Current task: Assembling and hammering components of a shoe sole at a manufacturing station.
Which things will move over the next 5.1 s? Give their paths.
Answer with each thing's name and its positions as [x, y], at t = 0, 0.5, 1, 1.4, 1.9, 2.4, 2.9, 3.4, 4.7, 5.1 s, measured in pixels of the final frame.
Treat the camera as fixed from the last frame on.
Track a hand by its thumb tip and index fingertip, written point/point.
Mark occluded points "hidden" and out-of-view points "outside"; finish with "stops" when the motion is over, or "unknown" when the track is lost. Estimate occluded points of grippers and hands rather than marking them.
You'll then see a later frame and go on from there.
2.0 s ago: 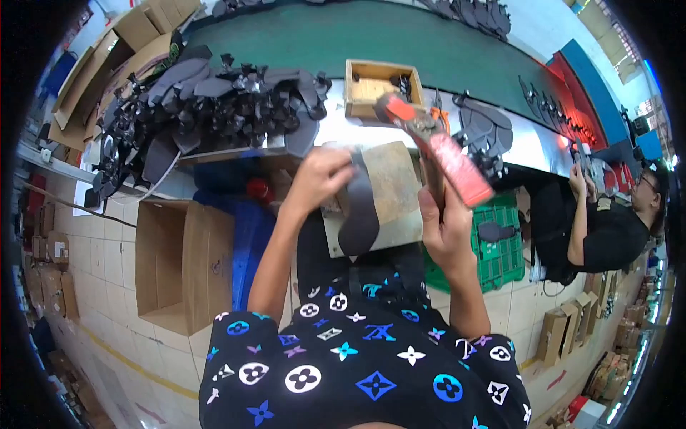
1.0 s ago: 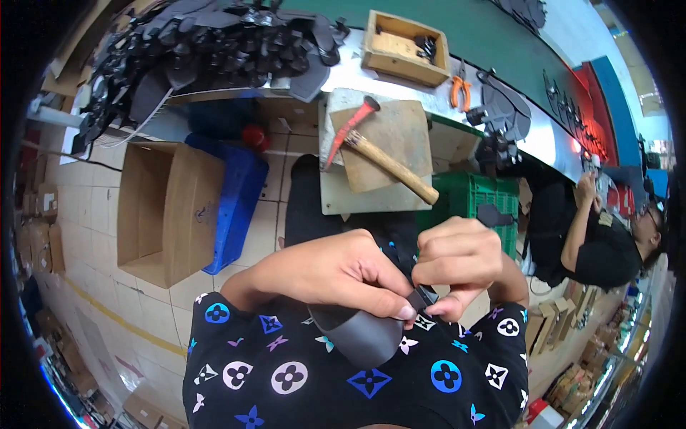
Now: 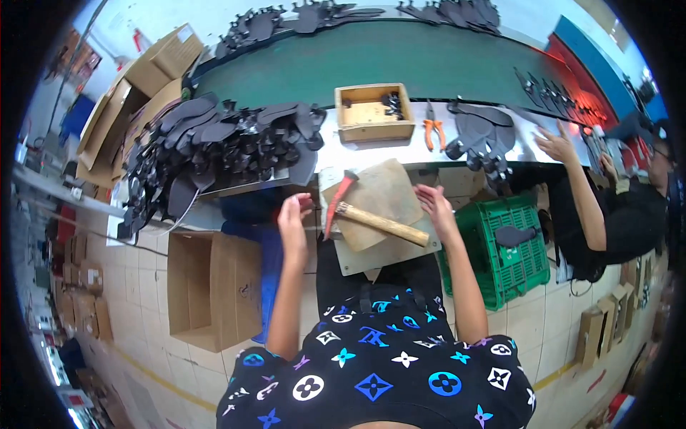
red-headed hammer with wooden handle: [368, 219] [368, 219] [368, 219] [368, 219] [368, 219] [386, 213] [403, 208] [484, 214] [505, 185] [451, 153]
square wooden block: [373, 204] [388, 212] [417, 202] stops
dark gray heeled shoe sole: hidden [526, 149] [526, 149] [526, 149] [531, 159] [410, 193] [386, 235] [398, 221] [416, 195] [402, 218]
small black heel tip: hidden hidden hidden hidden hidden hidden hidden hidden [446, 198] [424, 164]
left hand: [293, 197]/[305, 195] [331, 210]/[330, 193] [371, 190]/[370, 179] [365, 180]/[362, 184] [360, 159]/[356, 161] [401, 189]/[412, 171] [368, 171]/[370, 156] [406, 171]/[391, 156] [427, 217]/[440, 207] [409, 172]/[401, 156]
right hand: [440, 186]/[419, 186] [417, 193]/[405, 188] [457, 188]/[447, 186] [448, 192]/[438, 188] [527, 186]/[536, 184] [431, 225]/[405, 198] [418, 230]/[439, 203] [474, 236]/[462, 243] [453, 203]/[447, 192] [431, 173]/[430, 167]

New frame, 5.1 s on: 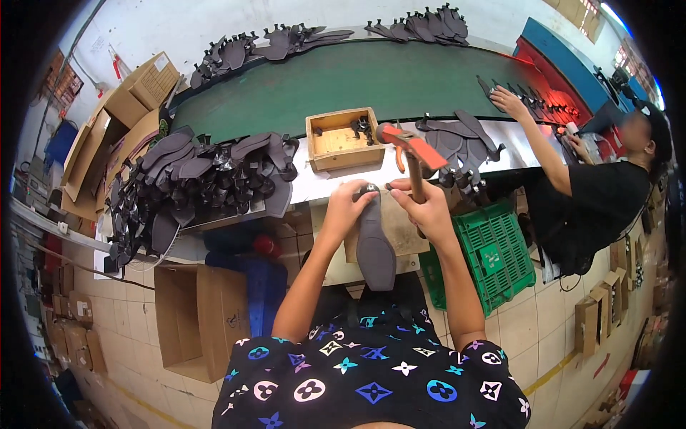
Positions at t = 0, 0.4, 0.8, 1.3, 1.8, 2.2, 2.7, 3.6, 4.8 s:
red-headed hammer with wooden handle: [414, 172] [381, 186] [400, 186] [489, 220] [404, 214] [414, 195] [391, 224] stops
dark gray heeled shoe sole: [373, 241] [381, 246] [382, 248] [382, 249] [386, 250] [384, 299] [390, 321] [194, 141] hidden
small black heel tip: [388, 187] [382, 193] [376, 198] [376, 198] [377, 200] [391, 240] [400, 281] hidden hidden
left hand: [375, 195]/[366, 180] [377, 206]/[373, 194] [376, 204]/[374, 192] [381, 216]/[360, 175] [383, 219]/[374, 189] [389, 261]/[391, 253] [402, 293]/[410, 317] [149, 174]/[165, 172] [236, 155]/[231, 109]
right hand: [396, 194]/[394, 189] [384, 201]/[383, 190] [400, 211]/[401, 202] [450, 236]/[446, 235] [419, 234]/[423, 228] [424, 210]/[425, 198] [413, 277]/[382, 285] [442, 235]/[422, 231] [411, 109]/[412, 106]

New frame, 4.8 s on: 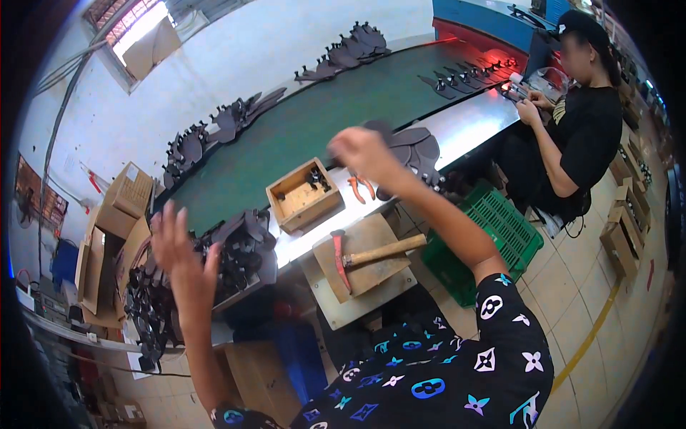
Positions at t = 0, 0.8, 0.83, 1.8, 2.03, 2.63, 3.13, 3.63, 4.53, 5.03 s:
red-headed hammer with wooden handle: [368, 256] [368, 256] [368, 256] [402, 245] [470, 277] [465, 256] [434, 217] [399, 232] [375, 212] [380, 220]
dark gray heeled shoe sole: [381, 134] [391, 138] [380, 139] [344, 276] stops
small black heel tip: hidden hidden hidden hidden hidden hidden [324, 225] [359, 256] [351, 235] [359, 247]
left hand: [206, 249]/[185, 217] [133, 311]/[122, 299] [134, 319]/[126, 306] [333, 248]/[313, 238] [316, 226]/[302, 220] [285, 197]/[284, 198] [316, 235]/[319, 228] [342, 259]/[347, 252] [348, 247]/[335, 232] [354, 259]/[341, 234]
right hand: [334, 148]/[336, 145] [356, 149]/[358, 139] [350, 152]/[349, 141] [409, 260]/[423, 254] [460, 277]/[461, 277] [449, 260]/[447, 273] [398, 243]/[393, 232] [364, 261]/[367, 252] [360, 235]/[353, 230] [369, 239]/[360, 242]

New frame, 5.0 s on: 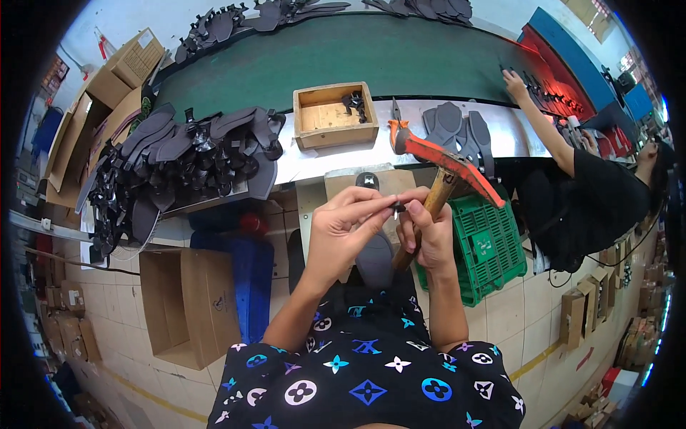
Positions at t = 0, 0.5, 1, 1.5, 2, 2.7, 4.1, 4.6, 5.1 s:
red-headed hammer with wooden handle: [439, 191] [416, 181] [386, 167] [405, 166] [477, 218] [424, 190] [389, 220] stops
dark gray heeled shoe sole: [373, 241] [372, 239] [371, 237] [372, 237] [371, 236] [374, 247] [145, 124] hidden hidden
dark gray heeled shoe sole: [481, 142] [481, 142] [481, 142] [481, 142] [481, 142] [481, 142] [481, 142] [486, 145] [517, 159]
dark gray heeled shoe sole: hidden hidden hidden hidden hidden hidden hidden [159, 128] [131, 91]
small black heel tip: [398, 206] [382, 198] [368, 178] [368, 182] [365, 183] [370, 203] hidden hidden hidden
left hand: [388, 217]/[388, 183] [380, 203]/[354, 146] [368, 189]/[363, 175] [363, 189]/[365, 177] [369, 198]/[355, 162] [368, 210]/[370, 203] [125, 137]/[124, 147] [159, 138]/[155, 137] [130, 116]/[122, 118]
right hand: [412, 202]/[397, 199] [391, 204]/[389, 198] [377, 183]/[376, 173] [402, 184]/[398, 180] [442, 232]/[442, 216] [415, 205]/[415, 194] [429, 221]/[428, 207] [497, 163]/[504, 165] [514, 177]/[511, 177]

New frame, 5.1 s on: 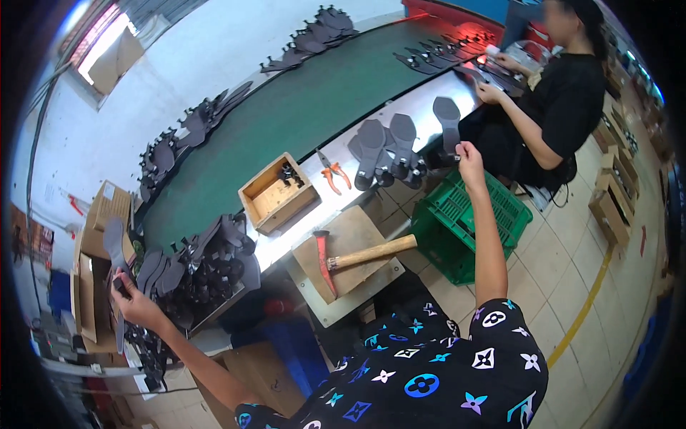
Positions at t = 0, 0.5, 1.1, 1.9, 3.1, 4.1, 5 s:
red-headed hammer with wooden handle: [358, 256] [358, 256] [351, 258] [474, 264] [394, 251] [334, 204] [327, 208]
dark gray heeled shoe sole: [449, 127] [566, 217] [478, 202] stops
dark gray heeled shoe sole: [116, 252] [466, 164] [324, 242] [344, 261] [344, 261] [361, 267] [361, 270]
small black heel tip: hidden hidden hidden hidden [345, 282] [327, 227] [330, 229]
left hand: [124, 271]/[120, 274] [439, 176]/[436, 145] [297, 266]/[293, 252] [286, 189]/[285, 186] [342, 294]/[335, 288] [331, 236]/[326, 226] [335, 234]/[327, 228]
right hand: [456, 144]/[454, 145] [537, 252]/[539, 245] [370, 266]/[375, 229] [456, 268]/[458, 276] [352, 291]/[347, 266] [333, 223]/[332, 220] [333, 224]/[332, 210]

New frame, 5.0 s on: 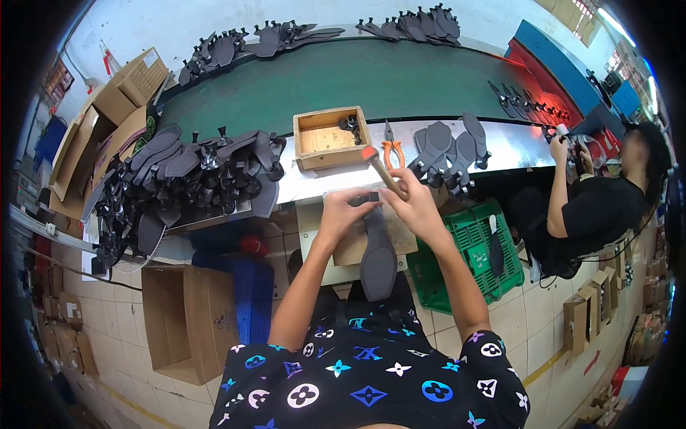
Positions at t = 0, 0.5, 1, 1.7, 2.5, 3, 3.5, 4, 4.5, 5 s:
red-headed hammer with wooden handle: [386, 177] [402, 209] [509, 228] [423, 210] [384, 239] stops
dark gray heeled shoe sole: [377, 249] [376, 251] [377, 251] [385, 254] [377, 366] [371, 379] [228, 148] [169, 167] [159, 172] hidden
dark gray heeled shoe sole: hidden hidden hidden hidden hidden hidden hidden [233, 146] [233, 152] [179, 81]
small black heel tip: [373, 196] [371, 197] [369, 201] [378, 208] [406, 331] [407, 356] hidden hidden hidden hidden
left hand: [376, 203]/[370, 195] [375, 204]/[369, 197] [375, 226]/[350, 175] [374, 223]/[373, 213] [392, 348]/[405, 356] [387, 370]/[396, 377] [161, 165]/[162, 177] [155, 183]/[141, 186] [242, 129]/[228, 127] [192, 88]/[183, 93]
right hand: [383, 194]/[387, 181] [405, 231]/[408, 212] [476, 244]/[481, 210] [423, 228]/[424, 208] [407, 343]/[392, 325] [407, 366]/[402, 346] [423, 246]/[421, 223] [450, 241]/[448, 242] [459, 237]/[455, 240] [464, 237]/[460, 241]

